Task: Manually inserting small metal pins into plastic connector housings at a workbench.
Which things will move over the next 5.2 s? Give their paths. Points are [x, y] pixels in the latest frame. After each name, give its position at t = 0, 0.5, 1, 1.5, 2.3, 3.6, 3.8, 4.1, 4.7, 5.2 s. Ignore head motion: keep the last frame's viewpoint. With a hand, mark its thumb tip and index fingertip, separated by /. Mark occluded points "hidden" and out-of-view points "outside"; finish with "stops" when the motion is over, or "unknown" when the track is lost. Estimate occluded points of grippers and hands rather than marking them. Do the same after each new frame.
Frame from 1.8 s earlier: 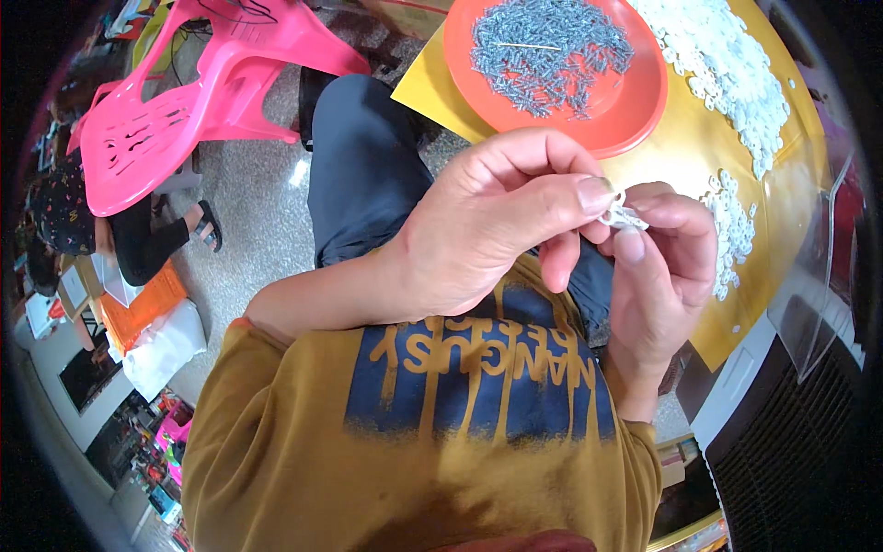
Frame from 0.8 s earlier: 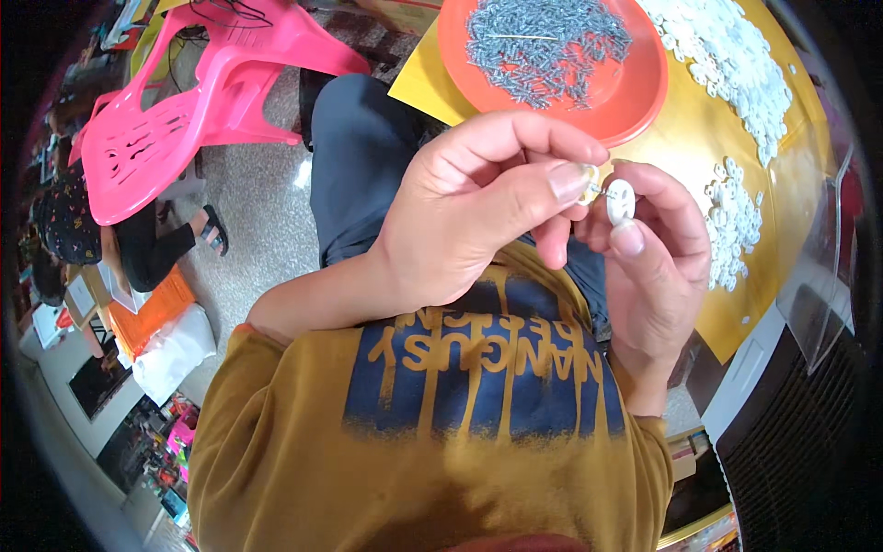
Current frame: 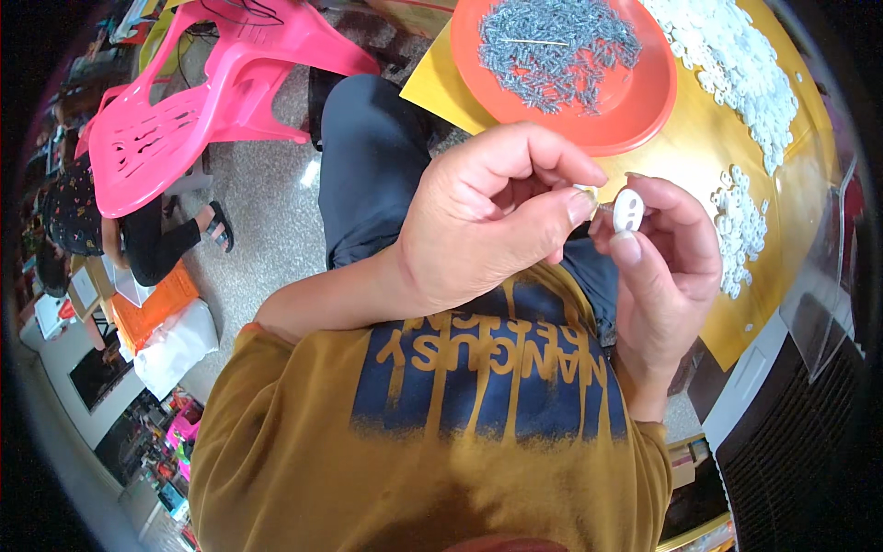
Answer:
white plastic cord-lock insert: [590, 201] [588, 203] [592, 205] [596, 209] [601, 207] [613, 237] [617, 246] [623, 252] [625, 259] [633, 262]
white oval plastic housing: [628, 211] [618, 208] [610, 211] [614, 212] [624, 203] [627, 222] [630, 231] [634, 240] [636, 247] [642, 252]
left hand: [579, 203]/[591, 180] [577, 205]/[588, 182] [582, 206]/[587, 180] [584, 212]/[591, 187] [582, 220]/[604, 169] [592, 244]/[617, 197] [595, 258]/[621, 209] [596, 264]/[618, 214] [606, 272]/[616, 223] [612, 276]/[617, 242]
right hand: [612, 244]/[636, 175] [600, 237]/[629, 178] [595, 242]/[619, 181] [600, 242]/[624, 183] [624, 230]/[628, 171] [627, 262]/[626, 180] [623, 260]/[633, 186] [634, 268]/[638, 197] [646, 276]/[638, 201] [660, 287]/[640, 215]

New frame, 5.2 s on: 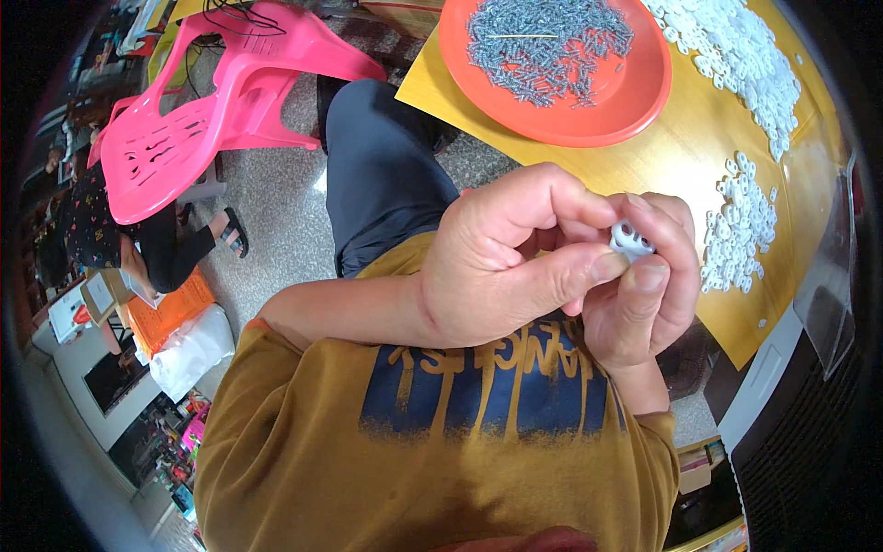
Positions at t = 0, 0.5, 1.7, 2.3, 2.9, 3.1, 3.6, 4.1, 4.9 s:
white plastic cord-lock insert: hidden hidden hidden hidden hidden hidden hidden [640, 220] [576, 165]
left hand: [603, 264]/[606, 229] [610, 261]/[626, 210] [608, 199]/[614, 189] unknown
right hand: [653, 275]/[630, 200] [666, 265]/[644, 188] [625, 224]/[631, 171] [685, 242]/[699, 219] [684, 267]/[706, 256] [684, 268]/[706, 256] [691, 267]/[707, 255] [644, 233]/[651, 216] [587, 200]/[589, 180]

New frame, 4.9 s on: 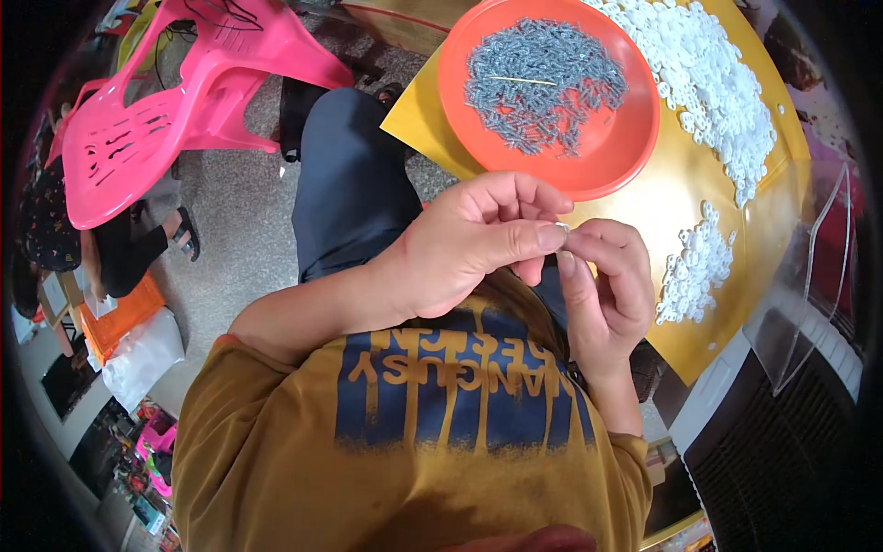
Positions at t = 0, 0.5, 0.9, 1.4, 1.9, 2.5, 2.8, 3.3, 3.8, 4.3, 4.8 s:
white plastic cord-lock insert: [563, 228] [529, 227] [502, 234] [488, 229] [587, 208] [589, 240] [588, 248] [594, 254] [573, 233] [557, 210] [546, 209]
small metal spring pin: hidden hidden hidden hidden [630, 231] [599, 249] [595, 255] [598, 259] [580, 230] [562, 216] [565, 225]
left hand: [552, 232]/[564, 219] [520, 227]/[527, 212] [495, 231]/[498, 224] [483, 226]/[488, 216] [567, 213]/[583, 188] [569, 235]/[586, 213] [572, 243]/[589, 223] [576, 258]/[595, 234] [558, 240]/[570, 215] [542, 209]/[555, 188] [526, 211]/[541, 188]
right hand: [567, 259]/[573, 243] [641, 149]/[641, 136] [623, 128]/[623, 121] [625, 131]/[627, 130] [635, 242]/[661, 224] [612, 262]/[637, 241] [604, 265]/[633, 246] [607, 268]/[629, 262] [591, 244]/[615, 237] [600, 224]/[599, 203] [565, 228]/[561, 210]

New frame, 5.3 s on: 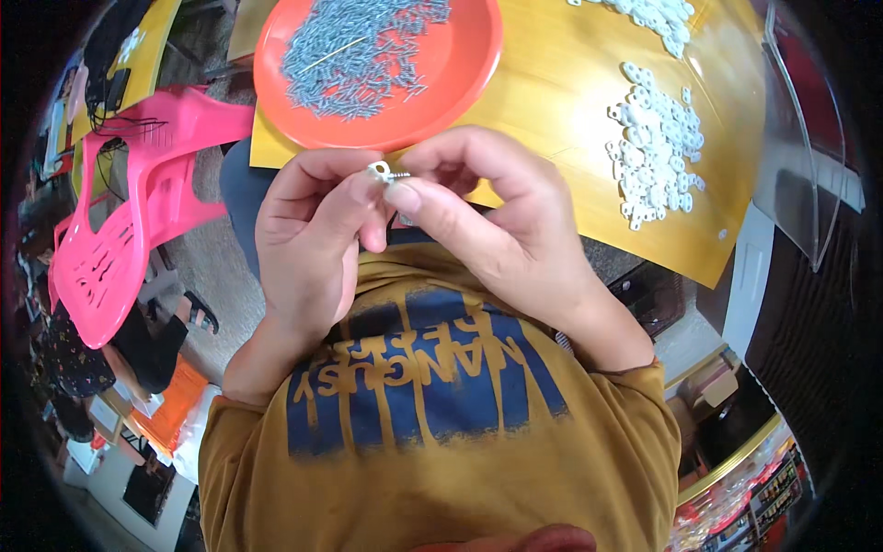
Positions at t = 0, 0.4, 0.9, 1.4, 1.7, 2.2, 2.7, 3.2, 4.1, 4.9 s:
white plastic cord-lock insert: [381, 174] [435, 167] [433, 180] [422, 185] [454, 185] [469, 176] [451, 173] [445, 170] [441, 168] [438, 196]
small metal spring pin: [400, 175] [453, 166] [451, 180] [441, 184] [476, 186] [486, 180] [468, 179] [463, 176] hidden hidden
white oval plastic housing: hidden hidden hidden [668, 137] [655, 169] [530, 181] [506, 174] [498, 176] [469, 158] [465, 173]
left hand: [361, 182]/[365, 163] [417, 165]/[419, 146] [417, 180]/[422, 162] [401, 187]/[409, 166] [430, 184]/[445, 163] [444, 174]/[460, 149] [425, 172]/[443, 151] [423, 170]/[438, 148] [415, 169]/[431, 142] [418, 210]/[427, 155]
right hand: [420, 191]/[426, 176] [652, 169]/[661, 151] [642, 163]/[647, 148] [680, 143]/[679, 135] [682, 163]/[652, 146] [561, 164]/[526, 151] [536, 150]/[504, 140] [526, 155]/[502, 145] [481, 179]/[477, 124] [474, 205]/[467, 134]

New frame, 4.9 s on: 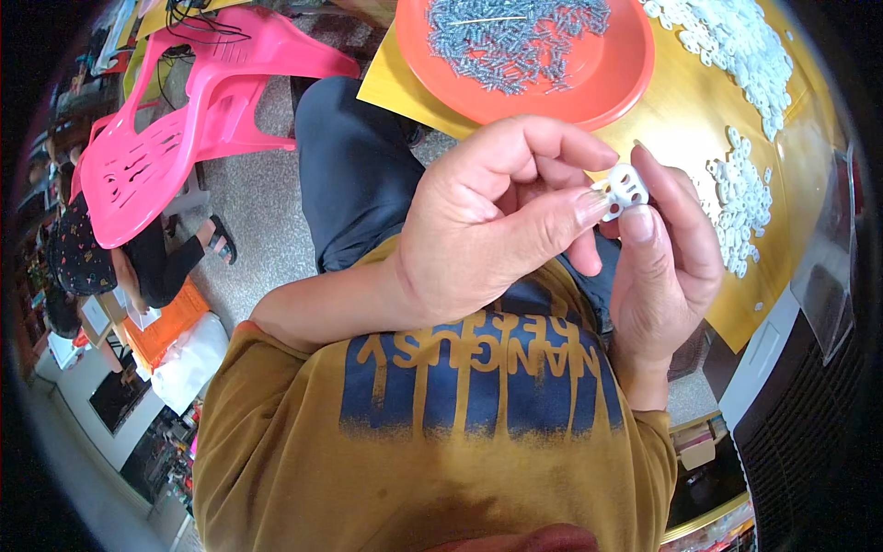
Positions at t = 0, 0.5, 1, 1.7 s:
left hand: [588, 205]/[603, 157] [579, 200]/[589, 155] [584, 210]/[601, 147] [576, 223]/[607, 161]

